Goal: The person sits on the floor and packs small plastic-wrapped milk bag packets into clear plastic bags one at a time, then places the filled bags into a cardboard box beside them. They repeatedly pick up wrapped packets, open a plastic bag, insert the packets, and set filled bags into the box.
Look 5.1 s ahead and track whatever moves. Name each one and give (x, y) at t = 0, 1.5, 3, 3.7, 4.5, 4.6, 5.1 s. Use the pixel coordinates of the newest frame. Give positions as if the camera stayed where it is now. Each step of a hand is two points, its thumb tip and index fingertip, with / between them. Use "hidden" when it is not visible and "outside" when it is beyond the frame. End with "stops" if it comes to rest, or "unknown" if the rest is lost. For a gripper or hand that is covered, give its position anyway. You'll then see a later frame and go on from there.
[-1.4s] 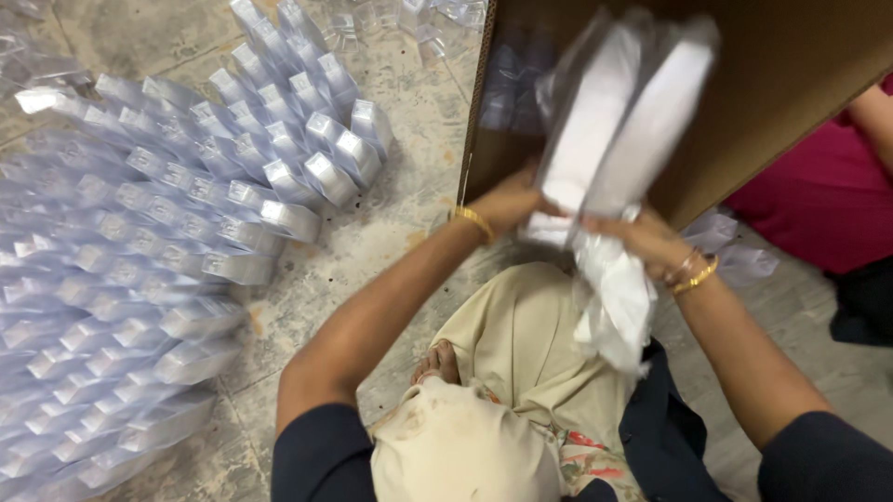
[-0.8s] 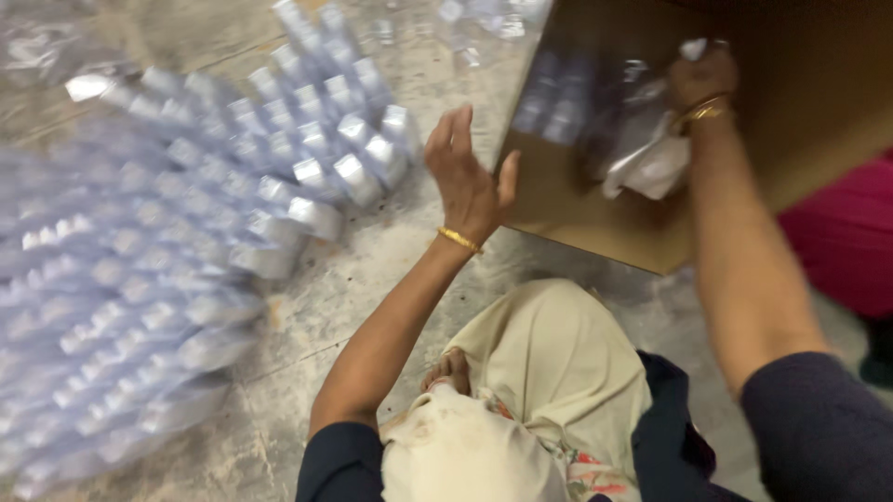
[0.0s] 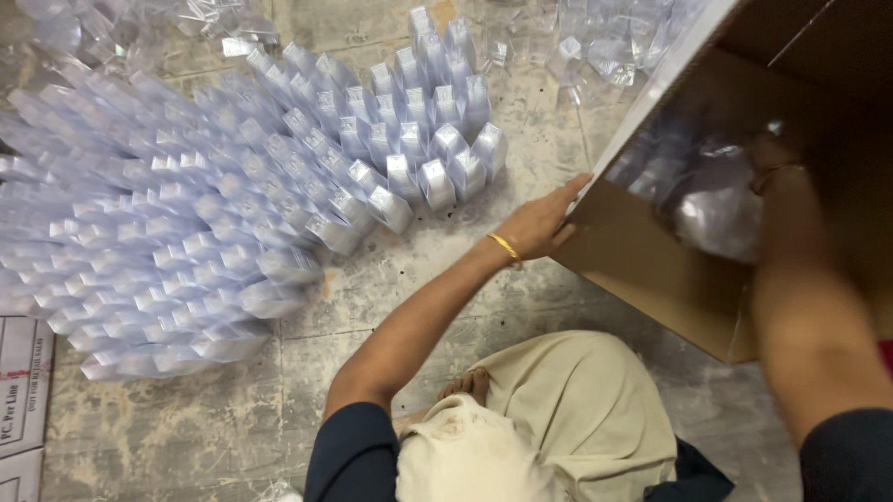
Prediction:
bunch of clear plastic bags: (719, 209) (479, 355) (484, 360) (484, 362) (487, 354) (488, 357) (488, 339)
stack of clear plastic containers: (437, 184) (437, 184) (437, 184) (437, 184) (437, 184) (437, 184) (436, 219)
left hand: (574, 229)/(589, 170) (460, 290)/(456, 291) (438, 312)/(453, 321) (494, 314)/(489, 305) (430, 270)/(414, 267) (399, 254)/(393, 249) (437, 237)/(416, 204)
right hand: (755, 125)/(768, 124) (501, 285)/(507, 277) (506, 279)/(503, 282) (507, 290)/(508, 301) (445, 279)/(457, 268) (454, 286)/(466, 268) (505, 288)/(513, 281)

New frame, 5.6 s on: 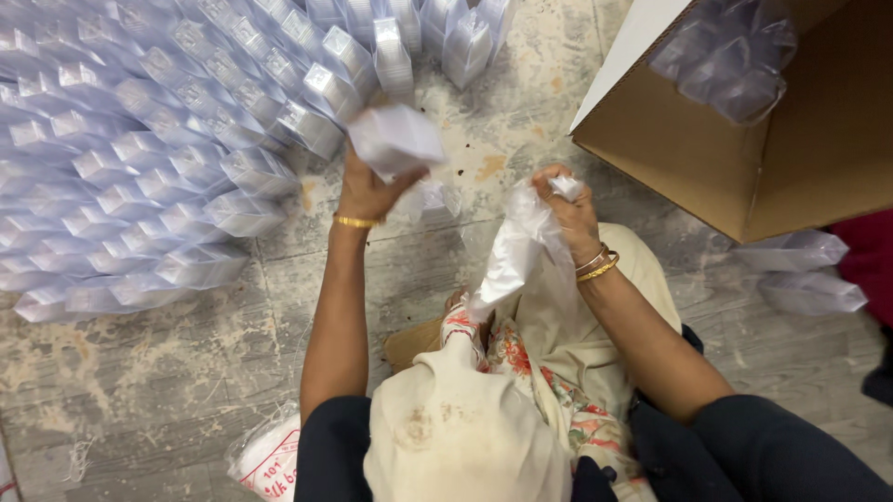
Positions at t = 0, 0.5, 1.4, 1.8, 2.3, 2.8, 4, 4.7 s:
bunch of clear plastic bags: (522, 244) (508, 251) (491, 294) (455, 238) (507, 254) (538, 273) (494, 280) (504, 270)
stack of clear plastic containers: (396, 141) (426, 191) (430, 199) (430, 199) (488, 166) (533, 143) stops
stack of clear plastic containers: (467, 49) (467, 49) (467, 49) (467, 49) (467, 49) (472, 42) (463, 206) (463, 206)
left hand: (430, 171)/(391, 117) (440, 223)/(403, 166) (463, 240)/(460, 248) (398, 193)/(385, 186) (464, 160)/(466, 138) (474, 65)/(463, 3) (494, 230)/(487, 215) (487, 237)/(491, 237)
right hand: (534, 183)/(537, 184) (518, 181)/(521, 181) (493, 212)/(484, 222) (455, 175)/(463, 184) (517, 211)/(531, 178) (547, 220)/(545, 216) (493, 226)/(496, 221) (517, 190)/(511, 195)

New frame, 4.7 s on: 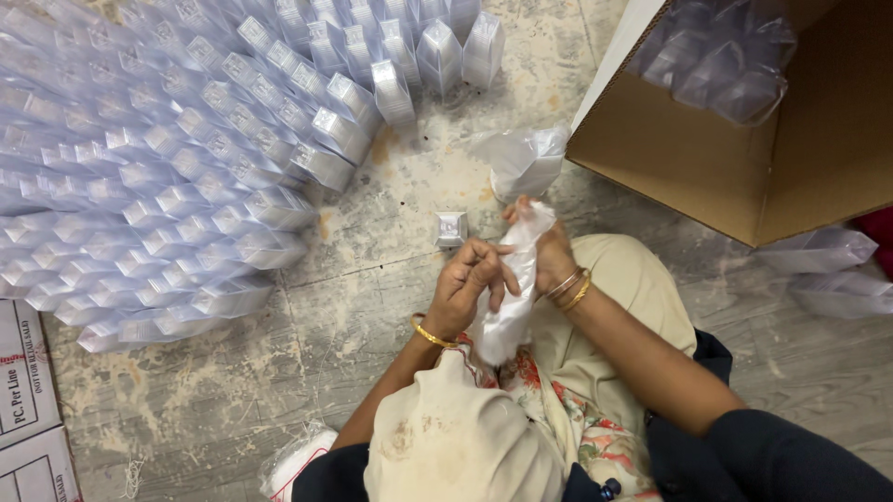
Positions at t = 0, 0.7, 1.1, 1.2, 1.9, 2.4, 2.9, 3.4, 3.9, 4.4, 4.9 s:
bunch of clear plastic bags: (512, 286) (498, 302) (490, 305) (497, 318) (493, 280) (502, 285) (512, 289) (503, 311) (492, 297) (520, 263) (524, 248)
stack of clear plastic containers: (322, 165) (322, 165) (322, 165) (322, 165) (322, 165) (392, 211) (451, 229) (446, 224) (446, 224) (452, 230) (437, 185)
left hand: (490, 255)/(496, 254) (502, 241)/(488, 230) (448, 244)/(455, 252) (449, 257)/(444, 255) (323, 155)/(264, 147) (417, 215)/(371, 187) (460, 251)/(438, 204) (501, 251)/(485, 240) (374, 292)/(399, 226) (463, 262)/(419, 208) (458, 210)/(447, 183)
right hand: (521, 206)/(516, 212) (503, 217)/(503, 233) (501, 225)/(492, 240) (494, 241)/(499, 257) (493, 233)/(500, 211) (519, 230)/(520, 219) (514, 222)/(522, 215) (496, 230)/(498, 243) (502, 237)/(510, 239) (515, 207)/(551, 177) (481, 194)/(504, 147)

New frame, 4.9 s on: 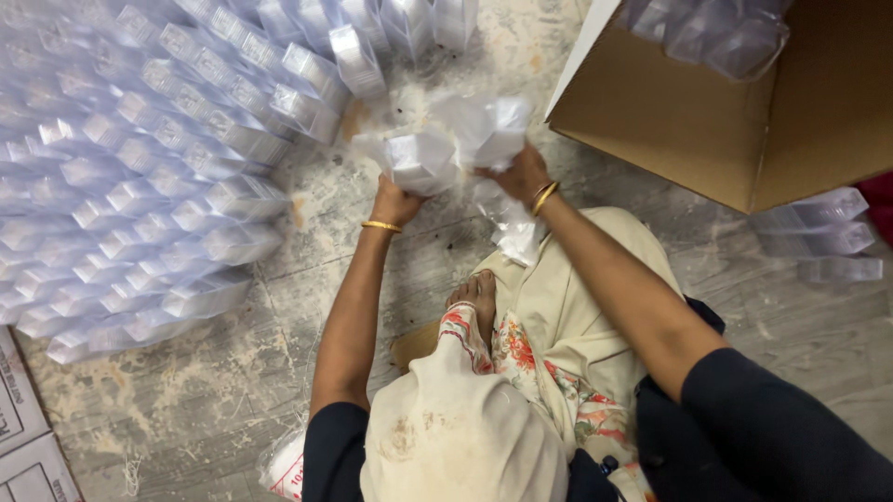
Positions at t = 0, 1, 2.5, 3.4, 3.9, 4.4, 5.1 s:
bunch of clear plastic bags: (511, 223) (747, 212) (662, 276) (532, 254) (509, 269) (510, 271) (497, 277)
stack of clear plastic containers: (491, 132) (837, 60) (787, 55) stops
stack of clear plastic containers: (416, 160) (447, 246) hidden hidden hidden hidden hidden
stack of clear plastic containers: (453, 21) (453, 21) outside (442, 166) stops
left hand: (440, 186)/(427, 158) (482, 208)/(479, 181) outside (529, 204)/(519, 183) (507, 204)/(492, 199) (464, 217)/(468, 228) (478, 227)/(483, 228)
right hand: (463, 168)/(485, 115) (752, 148)/(740, 108) (689, 194)/(690, 192) (534, 193)/(536, 195) (519, 194)/(531, 184) (528, 176)/(526, 183) (522, 182)/(512, 196)

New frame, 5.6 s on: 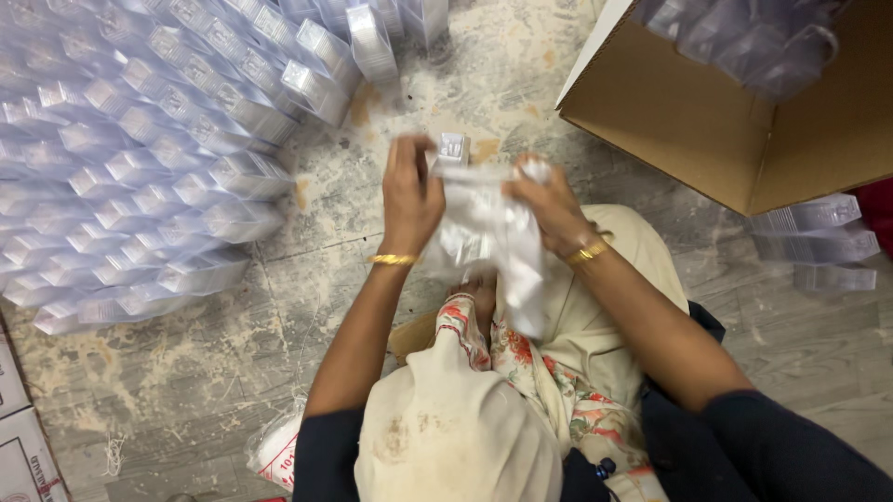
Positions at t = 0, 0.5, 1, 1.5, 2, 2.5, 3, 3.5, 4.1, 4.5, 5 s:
bunch of clear plastic bags: (495, 240) (498, 242) (497, 218) (520, 246) (525, 246) (509, 285) (495, 244) (518, 236) (499, 256) (476, 259) (472, 261)
stack of clear plastic containers: (449, 151) (445, 171) (448, 174) (448, 174) (448, 174) hidden hidden hidden hidden hidden hidden
stack of clear plastic containers: (315, 92) (315, 92) (318, 94) (377, 139) (448, 167) (448, 167) (451, 172) (495, 122) stops
stack of clear plastic containers: (371, 46) (371, 46) (371, 46) (371, 46) (371, 46) (371, 46) (371, 46) (369, 37) (419, 168) (396, 189) (396, 189)
left hand: (429, 170)/(428, 140) (439, 147)/(421, 144) (343, 85)/(291, 52) (410, 149)/(360, 118) (453, 188)/(412, 119) (457, 238)/(448, 227) (438, 143)/(435, 146) (402, 61)/(362, 24) (425, 183)/(416, 147) (461, 190)/(453, 197) (478, 207)/(456, 191)
right hand: (511, 184)/(518, 172) (465, 162)/(476, 149) (525, 158)/(536, 151) (523, 176)/(539, 166) (528, 169)/(538, 184) (531, 165)/(529, 199) (474, 160)/(484, 147) (543, 183)/(552, 174) (513, 184)/(519, 180) (489, 187)/(496, 183) (488, 181)/(496, 177)

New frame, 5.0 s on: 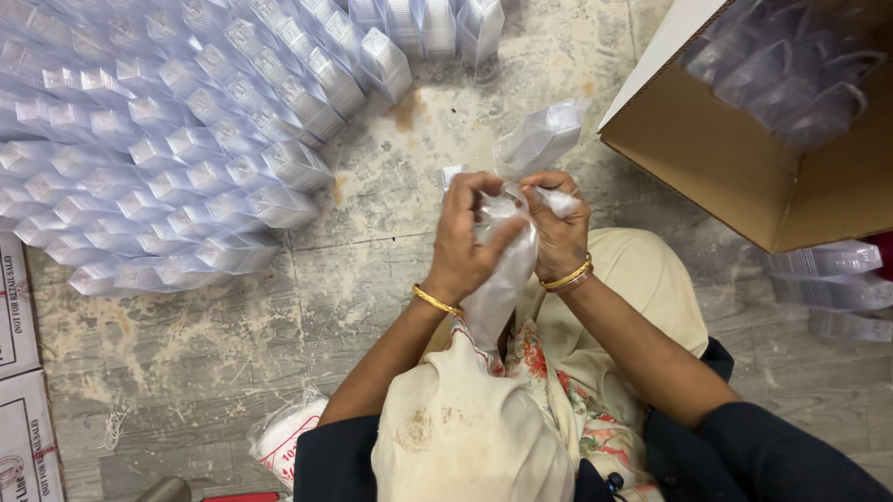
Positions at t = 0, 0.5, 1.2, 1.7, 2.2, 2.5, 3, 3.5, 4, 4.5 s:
bunch of clear plastic bags: (502, 268) (492, 273) (488, 275) (479, 263) (498, 263) (497, 254) (515, 260) (522, 257) (517, 264) (508, 298)
stack of clear plastic containers: (385, 64) (385, 64) (385, 64) (385, 64) (385, 64) (391, 67) (420, 110) (420, 131) (453, 188) (453, 188)
left hand: (517, 215)/(497, 198) (479, 200)/(483, 215) (482, 214)/(485, 216) (436, 191)/(426, 179) (397, 142)/(371, 114) (406, 57)/(372, 14) (443, 130)/(413, 81) (443, 145)/(402, 97) (452, 215)/(432, 149) (442, 238)/(434, 234)
right hand: (524, 194)/(533, 191) (514, 193)/(517, 195) (520, 190)/(516, 206) (486, 201)/(494, 199) (474, 199)/(495, 165) (514, 196)/(517, 190) (519, 208)/(531, 210) (536, 198)/(542, 197) (530, 195)/(530, 202) (521, 201)/(518, 207)

